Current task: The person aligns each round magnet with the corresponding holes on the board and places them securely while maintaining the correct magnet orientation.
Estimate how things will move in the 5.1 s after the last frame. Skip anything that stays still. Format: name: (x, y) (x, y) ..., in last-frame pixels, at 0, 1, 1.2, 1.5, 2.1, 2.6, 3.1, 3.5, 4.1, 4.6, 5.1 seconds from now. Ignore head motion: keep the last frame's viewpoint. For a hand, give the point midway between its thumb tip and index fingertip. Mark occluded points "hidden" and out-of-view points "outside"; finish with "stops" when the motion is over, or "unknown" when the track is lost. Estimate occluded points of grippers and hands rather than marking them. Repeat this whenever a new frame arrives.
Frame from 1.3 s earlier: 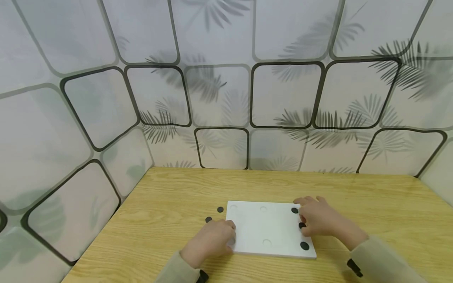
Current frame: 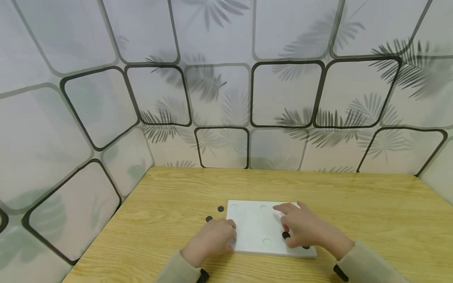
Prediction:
round black magnet: (286, 235) (272, 238) (269, 238) (268, 240) stops
right hand: (290, 236) (276, 239) (274, 240) (272, 241) (272, 243) (272, 244) (273, 243) (266, 238) (271, 234) (285, 237) (289, 238)

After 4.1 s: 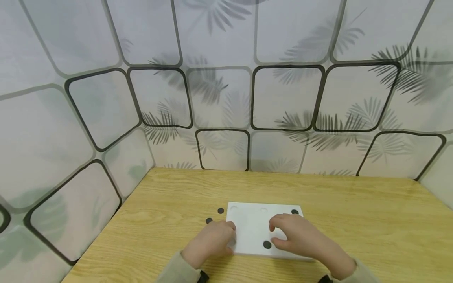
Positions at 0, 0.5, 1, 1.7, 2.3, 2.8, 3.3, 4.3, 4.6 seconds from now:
right hand: (271, 236) (285, 239) (289, 241) (291, 250) (296, 255) (298, 254) stops

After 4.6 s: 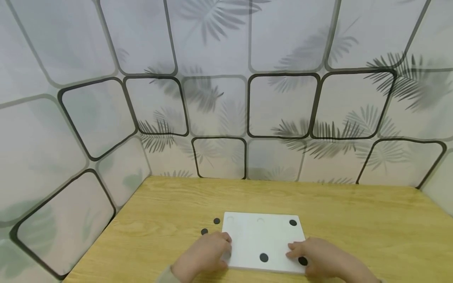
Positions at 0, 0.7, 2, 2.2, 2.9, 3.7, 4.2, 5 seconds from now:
round black magnet: hidden hidden (207, 245) (207, 245) (206, 246) (205, 251) (208, 249) (224, 235)
left hand: (227, 263) (222, 247) (206, 245) (205, 246) (205, 249) (200, 252) (203, 251) (221, 238)

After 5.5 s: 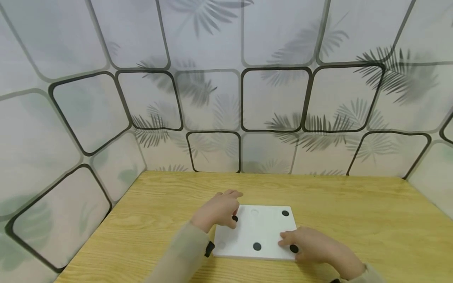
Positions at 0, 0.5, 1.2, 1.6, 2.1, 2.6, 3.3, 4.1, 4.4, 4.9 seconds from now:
round black magnet: (235, 218) (249, 212) (258, 211) stops
left hand: (231, 222) (245, 215) (254, 213) (254, 211) (254, 210) (253, 212) (253, 212) (245, 213) (237, 216) (217, 218)

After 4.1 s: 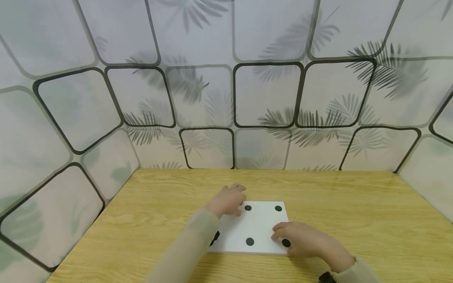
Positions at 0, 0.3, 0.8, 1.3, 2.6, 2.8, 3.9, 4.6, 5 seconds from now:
round black magnet: hidden hidden hidden hidden (194, 219) (194, 219) (201, 223) (211, 233) (213, 237)
left hand: (239, 210) (230, 213) (210, 215) (200, 217) (192, 221) (192, 221) (199, 225) (206, 235) (209, 239)

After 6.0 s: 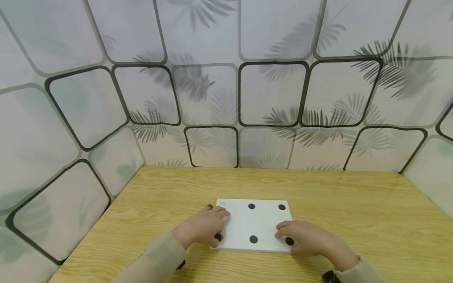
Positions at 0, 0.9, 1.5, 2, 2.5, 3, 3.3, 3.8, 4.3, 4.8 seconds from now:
left hand: (213, 239) (213, 239) (213, 239) (213, 237) (210, 228) (208, 216) (206, 211) stops

